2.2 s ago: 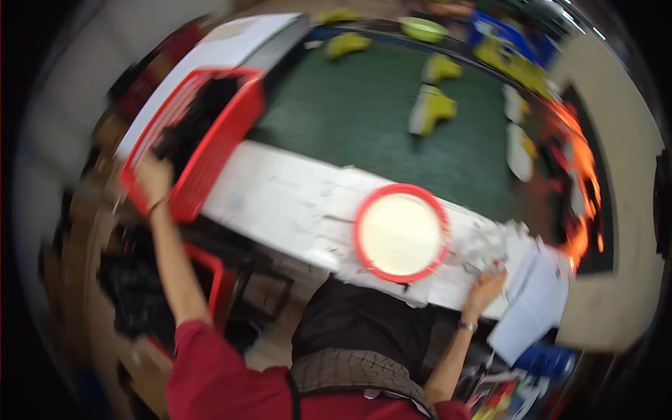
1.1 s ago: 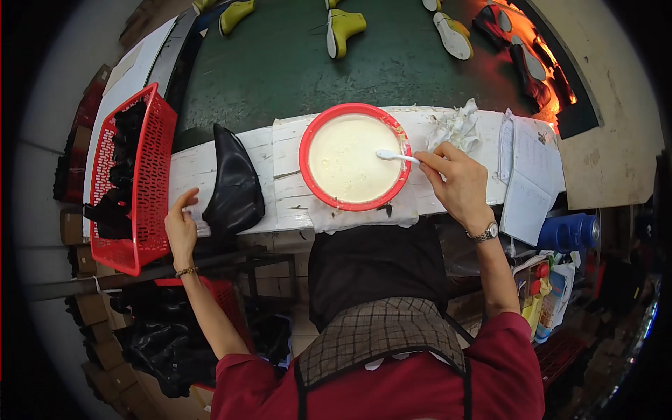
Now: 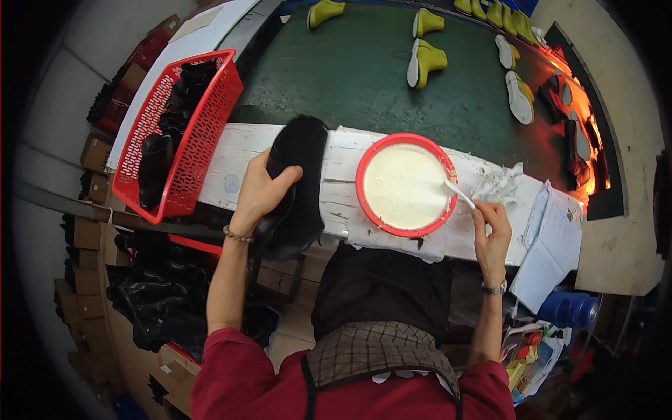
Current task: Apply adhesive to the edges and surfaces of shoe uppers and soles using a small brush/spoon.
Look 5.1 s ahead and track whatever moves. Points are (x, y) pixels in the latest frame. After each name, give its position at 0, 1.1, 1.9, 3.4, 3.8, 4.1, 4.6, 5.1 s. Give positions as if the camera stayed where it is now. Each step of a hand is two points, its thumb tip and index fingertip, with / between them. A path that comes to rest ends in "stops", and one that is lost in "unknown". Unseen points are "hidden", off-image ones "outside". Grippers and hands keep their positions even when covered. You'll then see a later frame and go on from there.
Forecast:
white and purple toothbrush: (464, 197) (446, 183) (459, 200) (444, 216) (427, 231) (455, 202) (446, 205) (443, 222)
black leather boot upper: (294, 189) (322, 179) (302, 166) (394, 140) (391, 131) (290, 120) (336, 214) (313, 213)
left hand: (298, 172)/(296, 155) (324, 147)/(316, 138) (273, 211)/(284, 164) (381, 198)/(351, 145) (369, 170)/(358, 131) (273, 173)/(270, 148) (278, 226)/(296, 203) (239, 192)/(256, 174)
right hand: (477, 210)/(477, 201) (456, 198)/(457, 188) (467, 210)/(471, 205) (458, 224)/(466, 210) (444, 241)/(448, 229) (466, 208)/(468, 205) (463, 204)/(467, 189) (453, 225)/(456, 214)

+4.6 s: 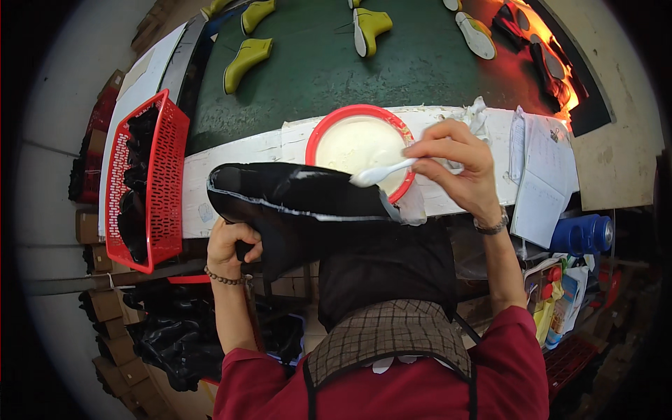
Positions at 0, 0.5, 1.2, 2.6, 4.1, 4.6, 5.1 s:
white and purple toothbrush: (399, 167) (404, 186) (412, 162) (349, 151) (463, 147) (483, 142) (479, 144)
black leather boot upper: (299, 210) (283, 216) (268, 209) (363, 227) (439, 47) stops
black leather boot upper: (132, 224) (132, 224) (132, 224) (132, 224) (132, 224) (137, 198) (103, 183)
left hand: (249, 239)/(258, 212) (209, 219)/(219, 197) (213, 225)/(221, 195) (314, 248)/(332, 222) (144, 174)/(120, 162) (133, 231)/(129, 234) (89, 203)/(90, 204)
right hand: (419, 160)/(416, 144) (417, 186)/(415, 173) (426, 169)/(425, 160) (378, 148)/(371, 135) (471, 131)/(466, 126) (487, 131)/(481, 124) (482, 145)/(477, 134)

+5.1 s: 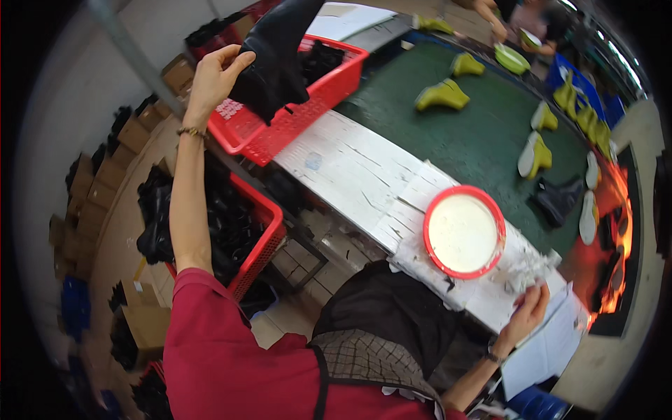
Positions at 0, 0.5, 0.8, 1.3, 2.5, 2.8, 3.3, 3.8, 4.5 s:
white and purple toothbrush: (533, 286) (490, 266) (486, 266) (490, 251) (489, 265) (496, 265) (486, 243) (500, 243) (494, 258)
black leather boot upper: (273, 58) (387, 177) (394, 182) (406, 225) (392, 186) (391, 170) (450, 198) (470, 201) (440, 162)
left hand: (250, 56)/(245, 58) (391, 216)/(398, 202) (408, 186)/(420, 138) (416, 212)/(411, 203) (364, 232)/(373, 168) (345, 200)/(374, 164) (382, 223)/(417, 192) (409, 227)/(425, 189) (374, 174)/(387, 148)
right hand: (536, 287)/(537, 278) (495, 276)/(500, 274) (491, 278)/(496, 274) (496, 264)/(503, 255) (495, 274)/(499, 272) (496, 278)/(501, 274) (488, 257)/(494, 249) (502, 253)/(511, 245) (499, 268)/(500, 267)

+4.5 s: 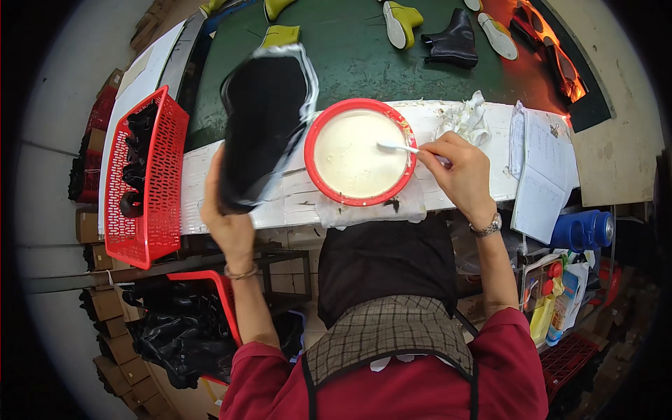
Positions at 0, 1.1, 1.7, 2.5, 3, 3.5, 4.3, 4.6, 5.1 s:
white and purple toothbrush: (410, 150) (369, 151) (352, 153) (458, 104) (475, 117) (472, 119) (453, 115) (438, 116) (420, 149)
black leather boot upper: (265, 126) (335, 221) (366, 225) (333, 118) outside outside stops
black leather boot upper: (132, 202) (132, 202) (132, 202) (132, 202) (132, 202) (132, 202) (94, 187) (238, 164) (245, 166)
left hand: (233, 187)/(222, 157) (272, 206)/(272, 183) (312, 238)/(330, 207) (284, 175)/(296, 152) (396, 4)/(395, 5) (355, 30)/(356, 12) (105, 223)/(89, 207) (214, 185)/(210, 165) (260, 155)/(215, 142)
right hand: (422, 155)/(424, 152) (391, 151)/(386, 141) (379, 148)/(371, 135) (452, 119)/(446, 116) (478, 127)/(468, 128) (477, 124)/(465, 130) (460, 137)/(450, 141) (449, 128)/(436, 150) (432, 161)/(432, 151)

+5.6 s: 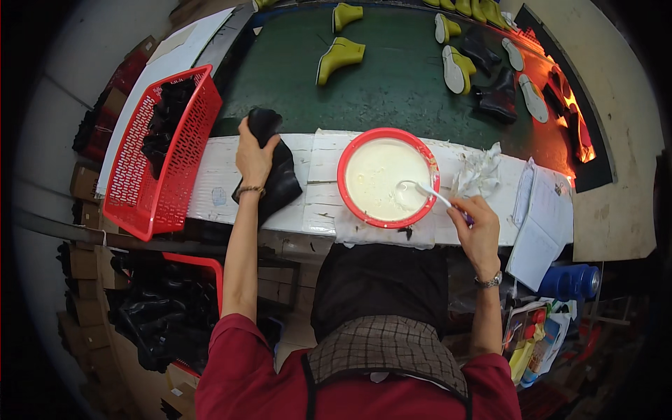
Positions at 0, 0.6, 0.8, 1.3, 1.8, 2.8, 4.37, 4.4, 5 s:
white and purple toothbrush: (438, 196) (437, 164) (443, 166) (417, 204) (413, 197) (444, 194) (401, 214) (400, 212) (435, 185)
black leather boot upper: (271, 168) (377, 252) (384, 258) (355, 273) (309, 181) (279, 152) (359, 138) (359, 138) (310, 196)
left hand: (279, 135)/(245, 116) (385, 206)/(420, 248) (390, 270)/(403, 224) (368, 255)/(369, 243) (296, 159)/(294, 153) (257, 202)/(260, 169) (333, 178)/(319, 140) (332, 177)/(319, 139) (270, 220)/(284, 192)
right hand: (453, 209)/(455, 200) (415, 204)/(417, 170) (413, 201)/(422, 178) (429, 210)/(429, 197) (425, 206)/(427, 195) (453, 202)/(455, 196) (418, 218)/(422, 206) (416, 219)/(420, 207) (442, 195)/(446, 186)

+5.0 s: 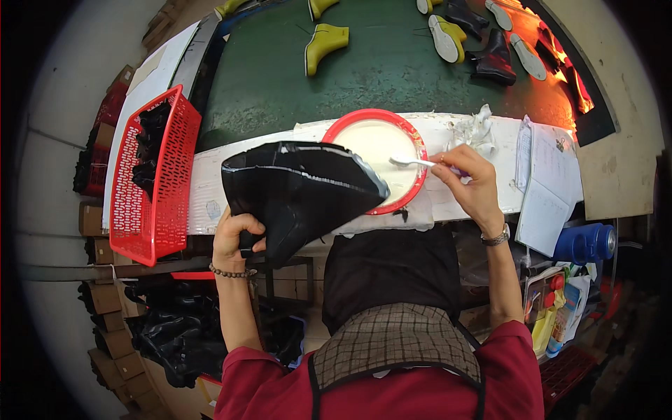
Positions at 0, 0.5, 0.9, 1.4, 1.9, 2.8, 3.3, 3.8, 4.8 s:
white and purple toothbrush: (422, 162) (400, 179) (421, 169) (397, 171) (393, 157) (475, 139) (475, 144) (471, 143) (411, 190)
black leather boot upper: (296, 194) (305, 207) (307, 207) (322, 212) (342, 215) (371, 47) (381, 60) stops
black leather boot upper: (144, 175) (144, 175) (144, 175) (144, 175) (144, 175) (144, 175) (144, 175) (144, 175) (266, 175)
left hand: (258, 227)/(268, 196) (253, 224)/(259, 198) (249, 240)/(269, 206) (260, 243)/(270, 228) (295, 242)/(314, 207) (354, 68)/(352, 52) (325, 62)/(319, 39) (145, 187)/(143, 182) (225, 189)/(229, 181)
right hand: (432, 171)/(434, 160) (413, 182)/(413, 173) (434, 173)/(435, 167) (411, 176)/(410, 164) (413, 159)/(411, 150) (473, 147)/(469, 144) (475, 146)/(470, 143) (474, 143)/(468, 140) (424, 196)/(427, 190)

